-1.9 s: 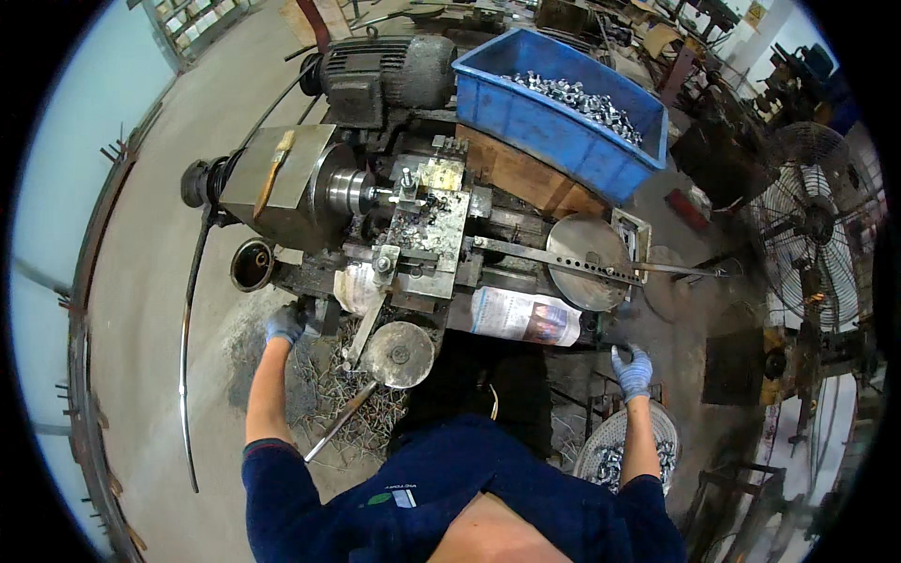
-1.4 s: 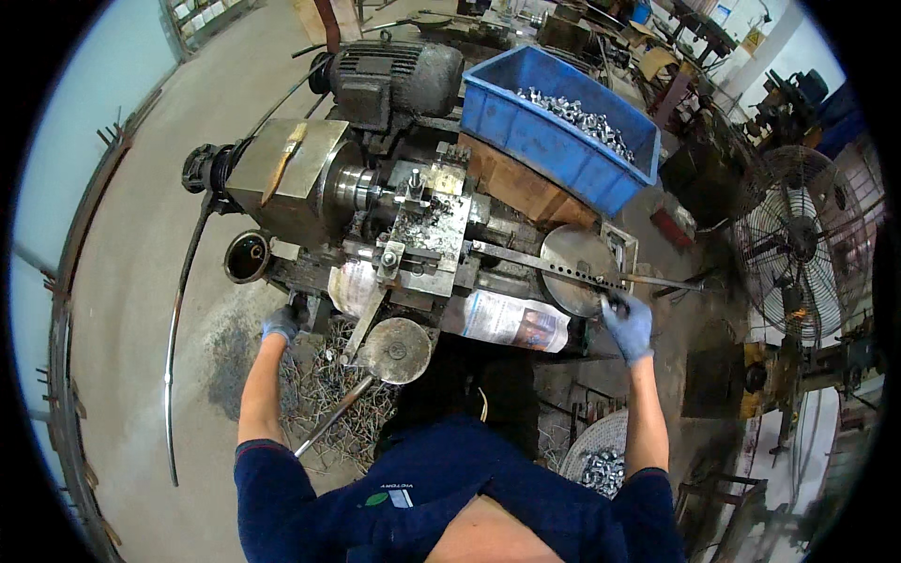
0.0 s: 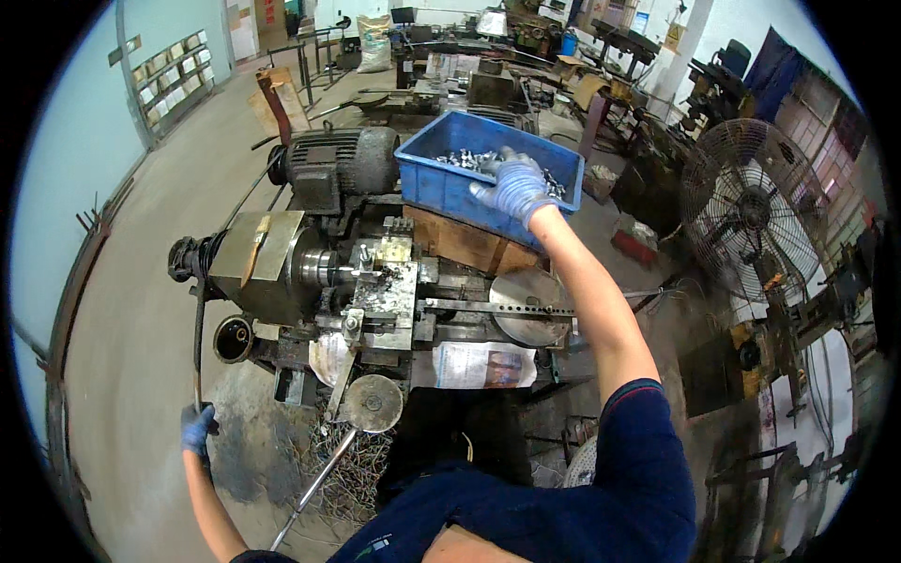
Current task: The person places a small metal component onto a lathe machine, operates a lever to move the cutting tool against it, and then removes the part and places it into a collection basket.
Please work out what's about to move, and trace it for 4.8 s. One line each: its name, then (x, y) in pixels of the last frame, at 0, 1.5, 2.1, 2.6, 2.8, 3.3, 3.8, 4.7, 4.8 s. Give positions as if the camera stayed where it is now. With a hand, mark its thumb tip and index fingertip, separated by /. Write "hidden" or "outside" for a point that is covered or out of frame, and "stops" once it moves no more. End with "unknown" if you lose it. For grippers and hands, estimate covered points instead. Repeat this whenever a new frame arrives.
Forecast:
long curved metal lever: (197, 359) (194, 348) (192, 429) (192, 429) (192, 429) (197, 405) (181, 389) (179, 370) (179, 370)
small metal component: hidden (621, 438) (402, 360) (363, 351) hidden hidden hidden (348, 270) (348, 270)
left hand: (209, 406)/(209, 407) (196, 407)/(181, 389) (382, 348)/(405, 348) (354, 350)/(351, 346) (243, 360)/(240, 353) (215, 443)/(210, 448) (185, 433)/(183, 431) (297, 389)/(291, 385) (275, 389)/(273, 387)
right hand: (474, 183)/(491, 165) (611, 437)/(621, 440) (412, 402)/(401, 380) (372, 394)/(368, 370) (345, 327)/(351, 303) (332, 296)/(345, 273) (327, 266)/(348, 257) (555, 315)/(561, 314) (565, 317)/(571, 319)

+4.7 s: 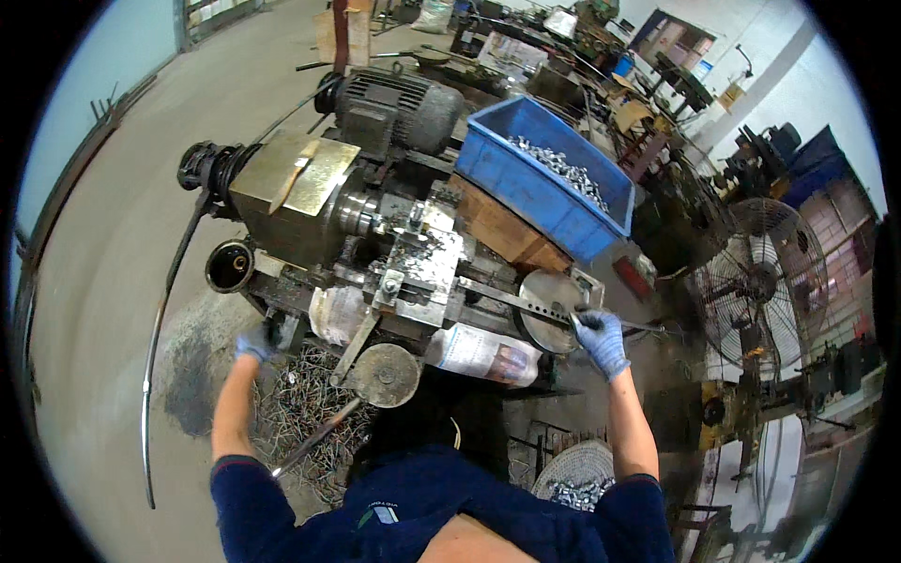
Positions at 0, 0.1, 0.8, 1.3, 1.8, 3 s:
steel lever on small disc: (318, 434) (318, 434) (318, 434) (329, 423) (325, 419) (313, 452)
steel lever on large disc: (636, 327) (636, 327) (626, 334) (603, 402) (599, 397) (625, 313)
lathe tool carriage: (422, 265) (422, 265) (400, 258) (405, 259) (403, 259) (414, 259)
left hand: (275, 336)/(268, 329) (252, 332)/(249, 328) (285, 411)/(282, 395) (326, 427)/(313, 420) (319, 428)/(309, 419) (276, 328)/(265, 331)
right hand: (571, 322)/(576, 323) (578, 327)/(583, 329) (607, 336)/(623, 328) (586, 389)/(598, 396) (582, 386)/(600, 381) (553, 394)/(562, 392)

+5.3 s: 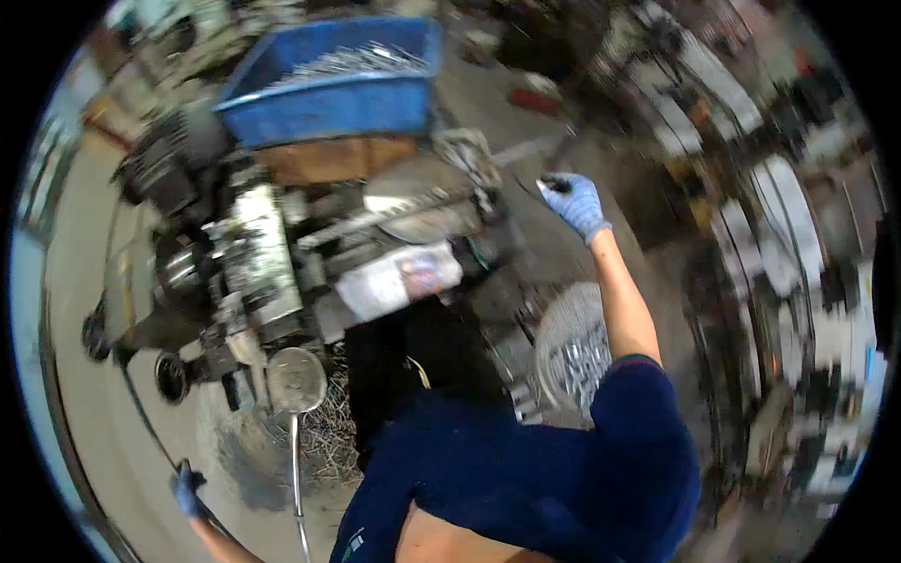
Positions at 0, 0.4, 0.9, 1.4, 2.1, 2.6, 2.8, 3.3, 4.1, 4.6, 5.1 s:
long curved metal lever: (149, 425) (136, 419) (136, 422) (139, 423) (171, 489) (171, 489) (171, 489) (171, 489) (158, 460) (139, 454) (141, 447)
small metal component: hidden hidden hidden (561, 352) (399, 288) (324, 308) (311, 308) hidden hidden (216, 253) (216, 253)
left hand: (183, 461)/(186, 461) (170, 456)/(172, 455) (172, 460)/(175, 462) (173, 458)/(174, 459) (229, 360)/(239, 344) (294, 325)/(308, 317) (281, 329)/(289, 332) (146, 420)/(149, 414) (189, 499)/(187, 500) (160, 458)/(154, 456) (225, 400)/(223, 399)
right hand: (541, 185)/(547, 181) (570, 341)/(581, 339) (561, 358)/(573, 345) (557, 360)/(573, 350) (423, 340)/(404, 314) (340, 384)/(315, 353) (315, 389)/(300, 362) (214, 310)/(218, 263) (196, 287)/(200, 262) (210, 278)/(213, 250) (463, 189)/(473, 182)

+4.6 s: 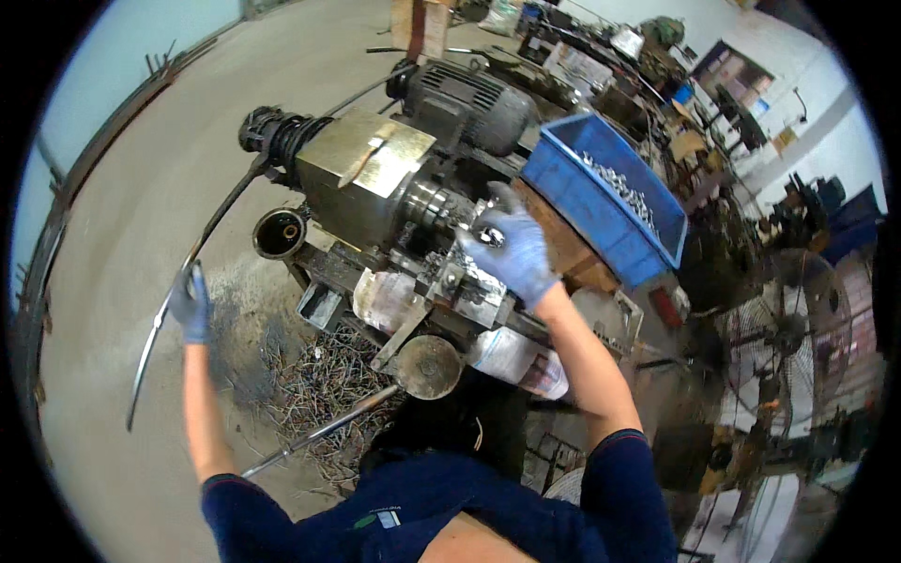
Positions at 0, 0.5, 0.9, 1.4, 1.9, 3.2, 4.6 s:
steel lever on small disc: (321, 431) (321, 431) (321, 431) (349, 394) (356, 394) (344, 429) (344, 429)
steel lever on large disc: (667, 357) (667, 357) (658, 355) (632, 426) (625, 431) (668, 359) (668, 359)
lathe tool carriage: (473, 289) (473, 289) (466, 259) (471, 255) (475, 255) stops
left hand: (202, 267)/(194, 258) (294, 295)/(291, 291) (283, 353)/(274, 344) (351, 411)/(340, 402) (356, 411)/(341, 401) (317, 304)/(306, 303) (194, 309)/(185, 316)
right hand: (463, 239)/(478, 223) (624, 346)/(630, 347) (642, 362)/(657, 349) (618, 414)/(627, 418) (609, 419)/(620, 425) (584, 424)/(594, 426) (424, 235)/(449, 221)

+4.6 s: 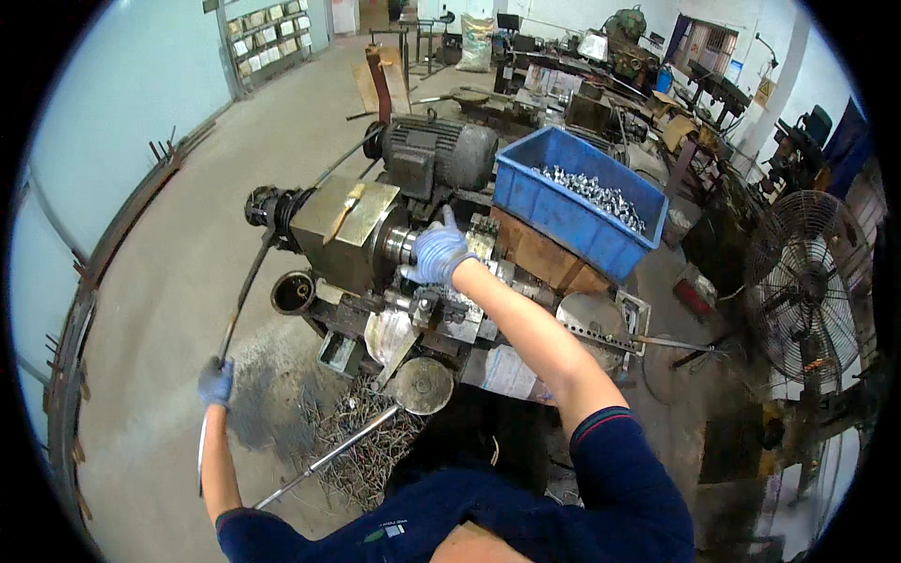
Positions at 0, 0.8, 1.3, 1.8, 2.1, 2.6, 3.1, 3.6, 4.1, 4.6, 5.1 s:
long curved metal lever: (235, 317) (255, 300) (245, 294) (248, 284) (249, 287) (237, 292) (241, 355) (241, 355) (241, 355) (244, 339) (216, 308)
small metal component: hidden hidden hidden hidden hidden (597, 495) (483, 365) (458, 341) hidden hidden hidden
left hand: (228, 360)/(220, 367) (254, 346)/(252, 346) (240, 340)/(236, 343) (243, 333)/(238, 335) (245, 334)/(240, 336) (235, 340)/(223, 329) (476, 360)/(494, 370) (446, 345)/(444, 354) (228, 357)/(221, 347) (251, 376)/(245, 372) (195, 346)/(193, 343)
right hand: (406, 272)/(428, 257) (546, 194)/(566, 181) (661, 385)/(670, 386) (575, 524)/(587, 520) (570, 529)/(585, 523) (588, 497)/(599, 495) (481, 405)/(479, 385) (444, 389)/(446, 363) (412, 272)/(433, 254) (401, 259)/(419, 250) (403, 247)/(427, 239)

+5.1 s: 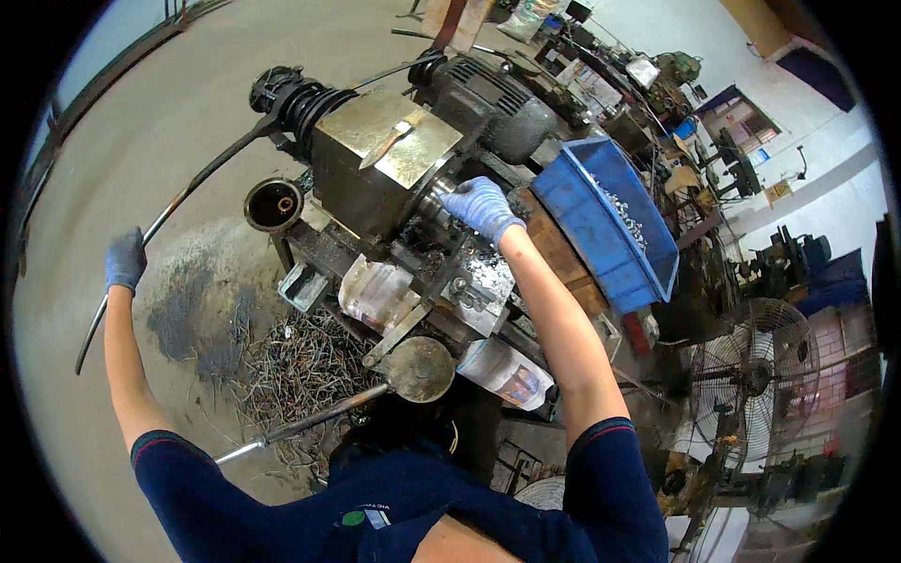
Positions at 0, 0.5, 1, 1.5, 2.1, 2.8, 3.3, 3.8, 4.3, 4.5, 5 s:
long curved metal lever: (176, 203) (207, 210) (207, 210) (207, 210) (207, 210) (207, 210) (207, 210) (207, 210) (207, 210) (211, 197) (228, 234)
steel lever on small disc: (303, 422) (303, 422) (303, 422) (303, 422) (320, 377) (315, 384) (291, 411) stops
steel lever on large disc: (643, 388) (643, 388) (644, 385) (630, 403) (596, 457) (633, 392) (642, 386) stops
lathe tool carriage: (479, 286) (479, 286) (479, 286) (471, 262) (481, 261) (499, 274) (491, 277) stops
left hand: (137, 242)/(137, 237) (266, 255)/(260, 251) (284, 274)/(277, 271) (317, 387)/(315, 371) (322, 392)/(312, 380) (314, 401)/(305, 389) (280, 286)/(270, 273) (306, 284)/(290, 281) (251, 266)/(246, 262) (183, 214)/(176, 204) (195, 292)/(181, 291)
right hand: (434, 198)/(458, 197) (580, 302)/(584, 300) (615, 377)/(617, 379) (614, 399)/(629, 394) (578, 437)/(585, 447) (618, 383)/(632, 382) (568, 412)/(589, 411) (556, 432)/(562, 434) (528, 286)/(540, 274) (443, 242)/(465, 223) (427, 237)/(442, 213)

